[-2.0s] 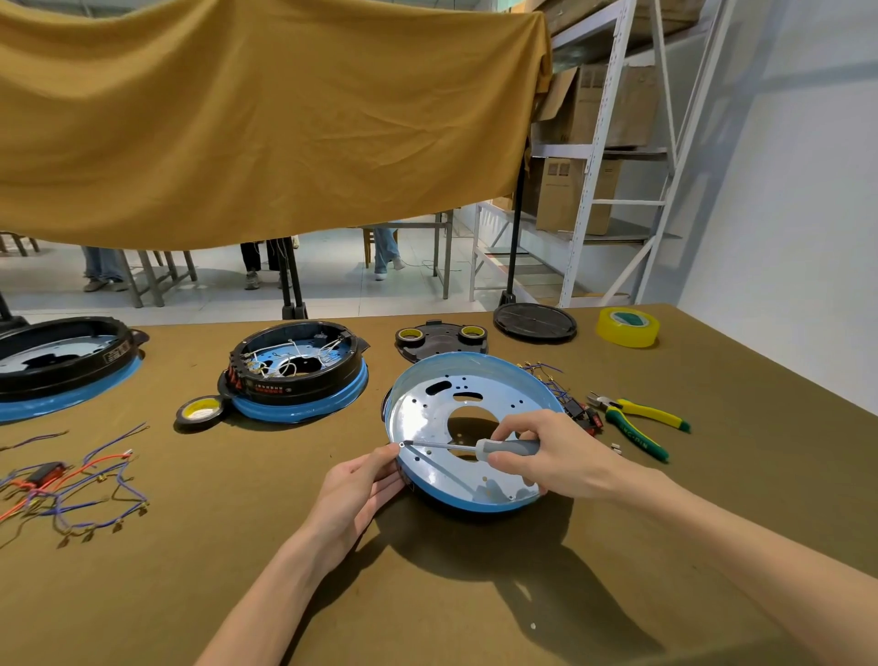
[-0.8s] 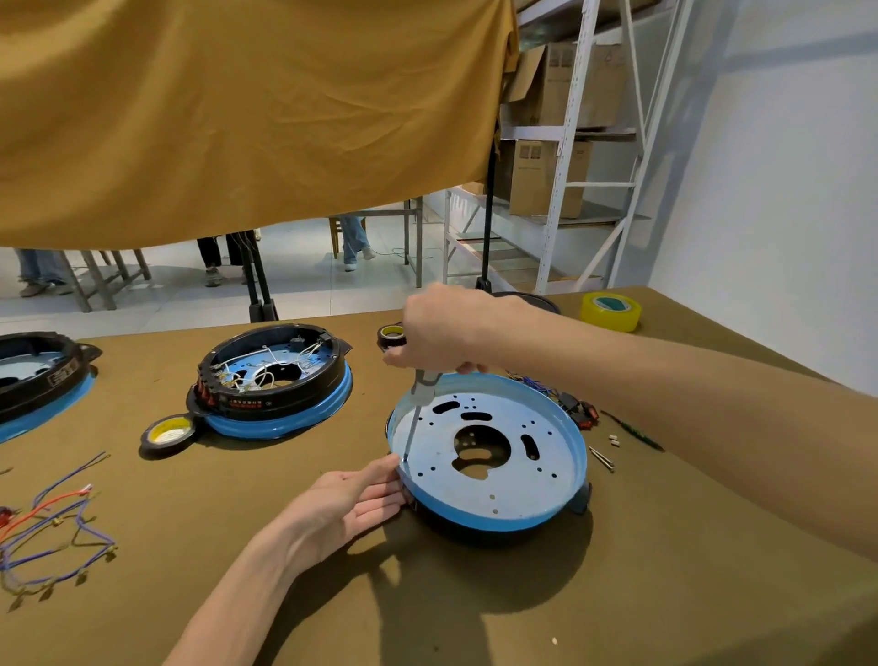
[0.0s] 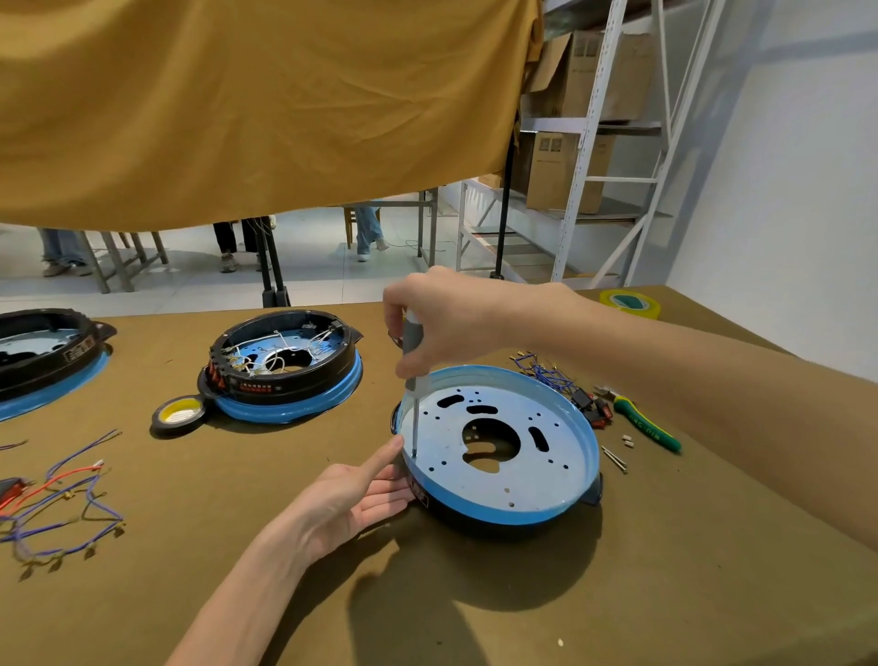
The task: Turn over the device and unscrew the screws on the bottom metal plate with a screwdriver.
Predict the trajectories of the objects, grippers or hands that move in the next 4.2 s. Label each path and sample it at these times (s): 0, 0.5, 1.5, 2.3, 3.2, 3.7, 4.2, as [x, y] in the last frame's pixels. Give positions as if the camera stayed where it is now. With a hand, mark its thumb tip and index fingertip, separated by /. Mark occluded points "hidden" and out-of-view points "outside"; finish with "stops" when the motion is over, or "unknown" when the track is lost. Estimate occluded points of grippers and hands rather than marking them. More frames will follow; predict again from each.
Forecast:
gray and white screwdriver: [413, 375] [419, 378] [426, 381] [419, 382] [431, 382] [421, 384] [411, 382]
right hand: [398, 367]/[399, 334] [416, 371]/[390, 340] [377, 366]/[429, 337] [387, 372]/[400, 337] [382, 337]/[436, 328] [391, 347]/[406, 334] [404, 378]/[381, 347]

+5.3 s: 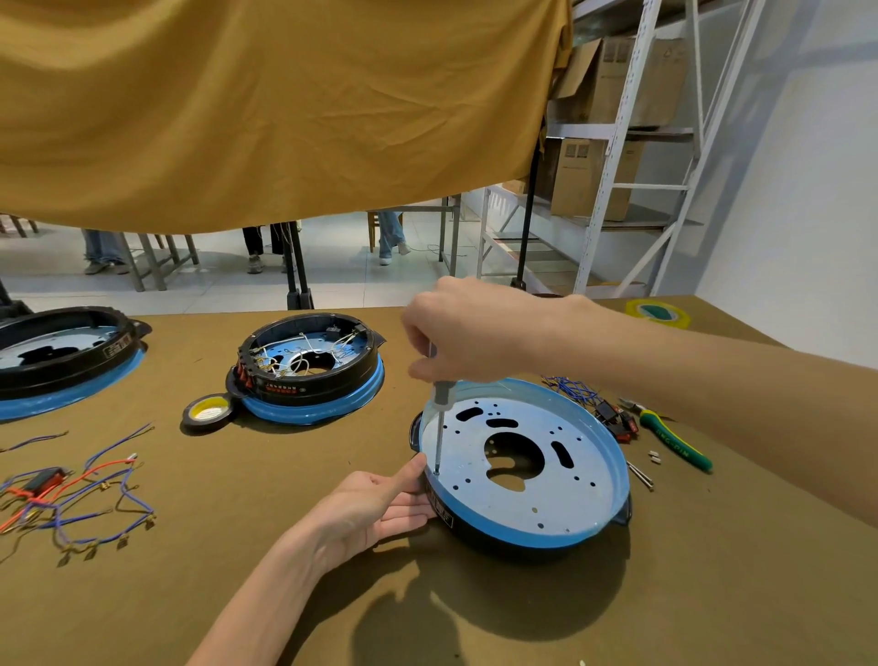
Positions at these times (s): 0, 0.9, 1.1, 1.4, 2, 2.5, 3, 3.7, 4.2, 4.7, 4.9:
round blue and black device with metal plate: [523, 464] [521, 464] [522, 464] [522, 465] [522, 466] [521, 467] [516, 462] [475, 454] [494, 460] stops
gray and white screwdriver: [442, 393] [444, 390] [453, 390] [442, 394] [448, 394] [463, 399] [623, 357] [600, 455] [610, 468] stops
left hand: [431, 463]/[424, 488] [432, 464]/[425, 490] [432, 463]/[424, 488] [432, 462]/[424, 489] [430, 460]/[422, 488] [430, 460]/[423, 485] [429, 447]/[420, 477] [389, 441]/[364, 461] [407, 453]/[381, 468] stops
right hand: [411, 363]/[435, 347] [446, 376]/[414, 357] [408, 361]/[446, 336] [423, 386]/[416, 348] [432, 391]/[422, 364] [459, 398]/[451, 374] [621, 356]/[632, 384] [593, 438]/[614, 440] [408, 462]/[415, 453] [403, 456]/[404, 453] [402, 458]/[411, 461]

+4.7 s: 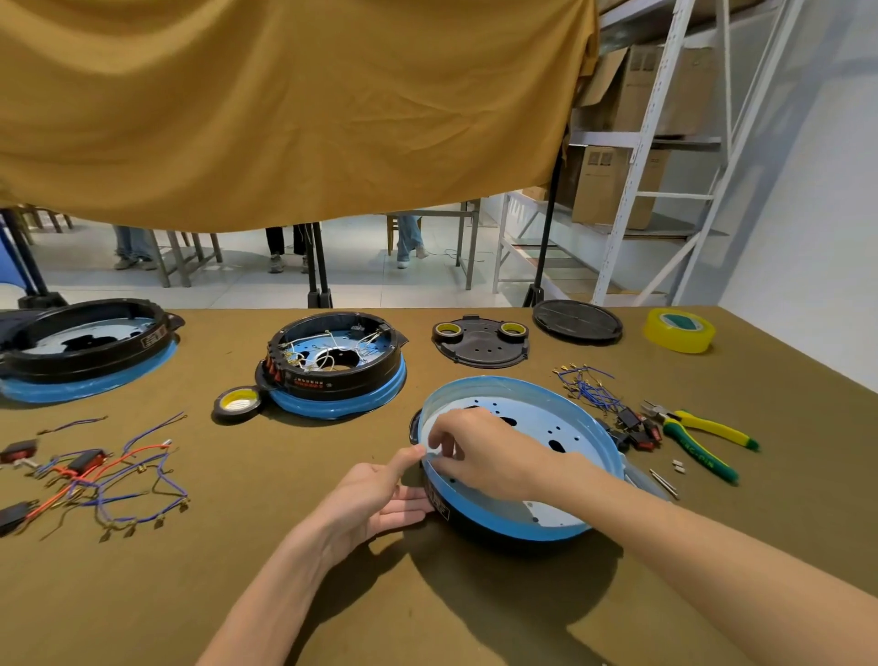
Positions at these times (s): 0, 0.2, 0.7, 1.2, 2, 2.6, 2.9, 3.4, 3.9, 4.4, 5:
round blue and black device with metal plate: [520, 460] [520, 460] [520, 462] [520, 463] [520, 462] [519, 463] [515, 462] [511, 451] [510, 448] [561, 456] [562, 445]
long silver screw: hidden hidden hidden hidden hidden hidden [449, 442] [668, 426] [672, 477] [680, 481] [680, 481]
left hand: [429, 446]/[399, 467] [428, 446]/[399, 466] [432, 449]/[405, 463] [431, 450]/[404, 462] [431, 449]/[411, 473] [428, 449]/[408, 472] [428, 447]/[407, 466] [426, 432]/[410, 460] [430, 432]/[406, 457] [471, 474]/[470, 489] [478, 492]/[484, 474]
right hand: [428, 452]/[429, 450] [427, 455]/[435, 458] [439, 458]/[433, 449] [435, 456]/[440, 460] [438, 461]/[427, 452] [435, 457]/[437, 460] [450, 418]/[455, 426] [666, 434]/[675, 438] [682, 489]/[671, 479] [524, 526]/[519, 443] [513, 500]/[497, 402]

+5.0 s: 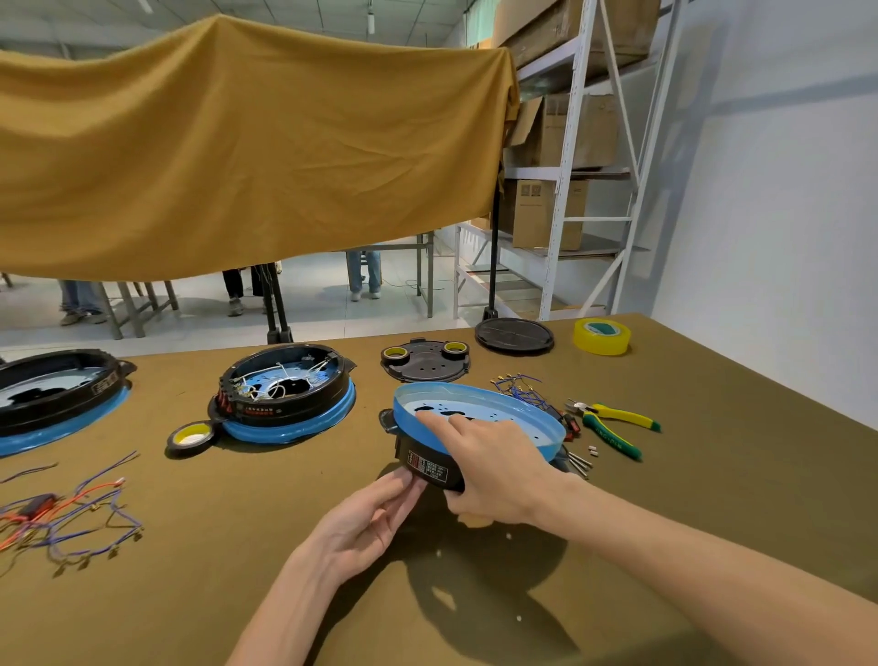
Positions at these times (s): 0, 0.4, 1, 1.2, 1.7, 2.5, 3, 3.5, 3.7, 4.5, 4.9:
round blue and black device with metal plate: [477, 437] [477, 431] [477, 430] [477, 428] [459, 457] [459, 458] [458, 458] [455, 458] [439, 449] [441, 388] [460, 381]
left hand: [411, 487]/[418, 472] [412, 474]/[418, 460] [412, 473]/[420, 455] [410, 471]/[418, 456] [394, 470]/[394, 454] [425, 475]/[435, 475] [421, 475]/[432, 484] [457, 518]/[443, 498] [423, 513]/[432, 494] [439, 428]/[437, 417] [456, 415]/[460, 396]
right hand: [435, 487]/[415, 404] [432, 473]/[421, 389] [433, 476]/[422, 391] [433, 474]/[424, 389] [408, 525]/[410, 447] [578, 430]/[575, 432] [597, 440]/[594, 436] [542, 466]/[544, 444] [525, 464]/[511, 429] [471, 368]/[467, 357] [498, 361]/[494, 347]

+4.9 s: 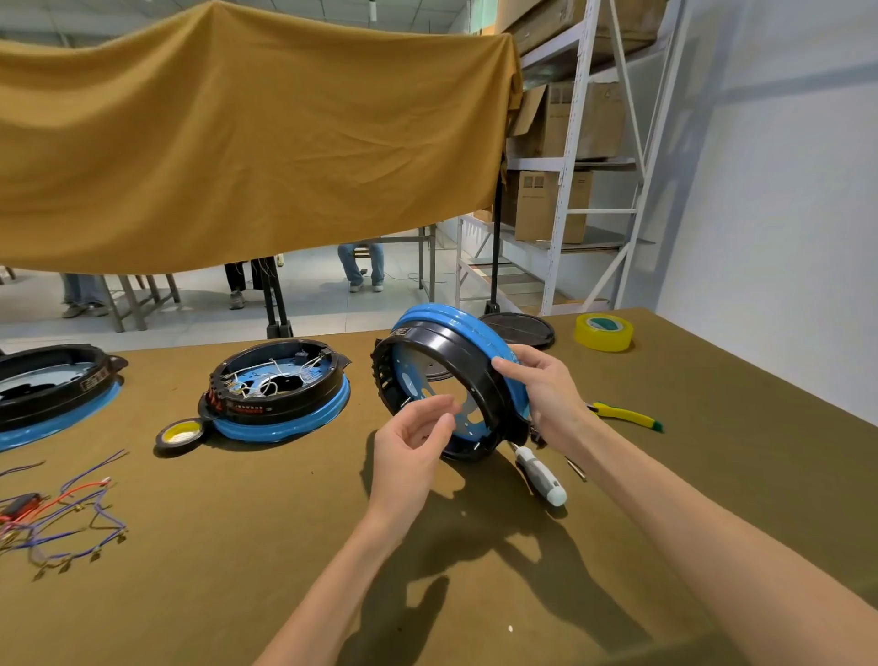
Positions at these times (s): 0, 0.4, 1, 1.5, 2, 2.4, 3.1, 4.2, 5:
round blue and black device with metal plate: [453, 380] [415, 414] [411, 433] [433, 427] [437, 424] [435, 424] [435, 425] stops
gray and white screwdriver: [530, 464] [530, 464] [530, 464] [544, 434] [465, 459] [442, 468] [435, 470] [369, 434] [382, 405]
left hand: [447, 416]/[452, 396] [407, 453]/[419, 451] [377, 457]/[368, 487] [373, 440]/[374, 469] [372, 436]/[383, 440] [369, 441]/[382, 444] [370, 447]/[380, 447] [369, 446]/[372, 450] [367, 446]/[371, 453]
right hand: [492, 359]/[489, 345] [430, 429]/[428, 405] [499, 431]/[493, 421] [550, 435]/[556, 433] [458, 452]/[478, 454] [445, 460]/[463, 460] [439, 452]/[462, 454] [381, 427]/[388, 405] [373, 373]/[414, 378]

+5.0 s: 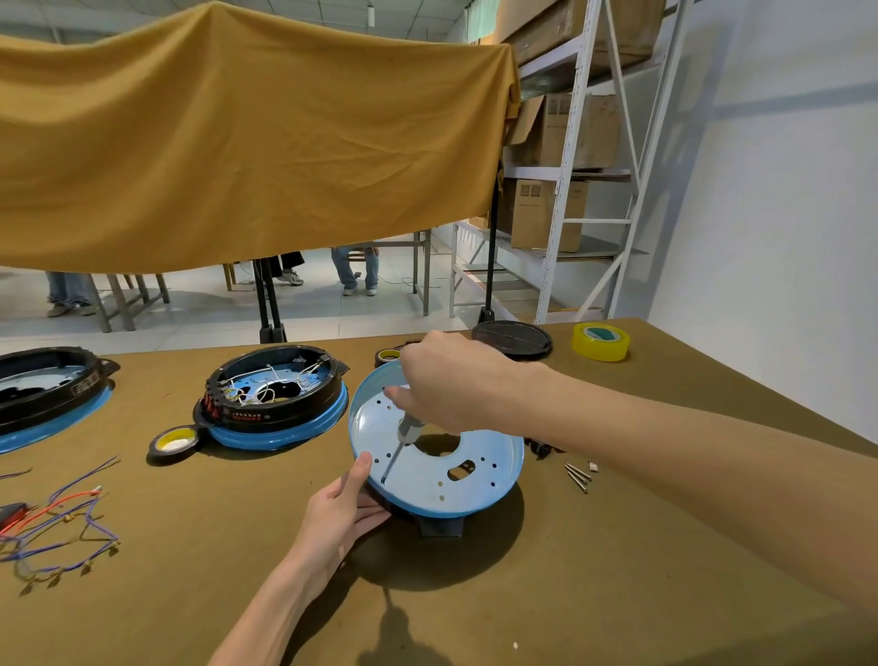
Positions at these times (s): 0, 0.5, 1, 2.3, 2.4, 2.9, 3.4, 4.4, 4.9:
gray and white screwdriver: [409, 427] [339, 527] [368, 428] [399, 390] [400, 391] [402, 393] [400, 393] [412, 409] [386, 407]
right hand: [380, 384]/[421, 389] [355, 515]/[334, 459] [341, 457]/[382, 432] [378, 335]/[381, 356] [380, 336]/[380, 355] [382, 342]/[383, 356] [382, 342]/[382, 353] [403, 383]/[427, 379] [382, 415]/[377, 391]

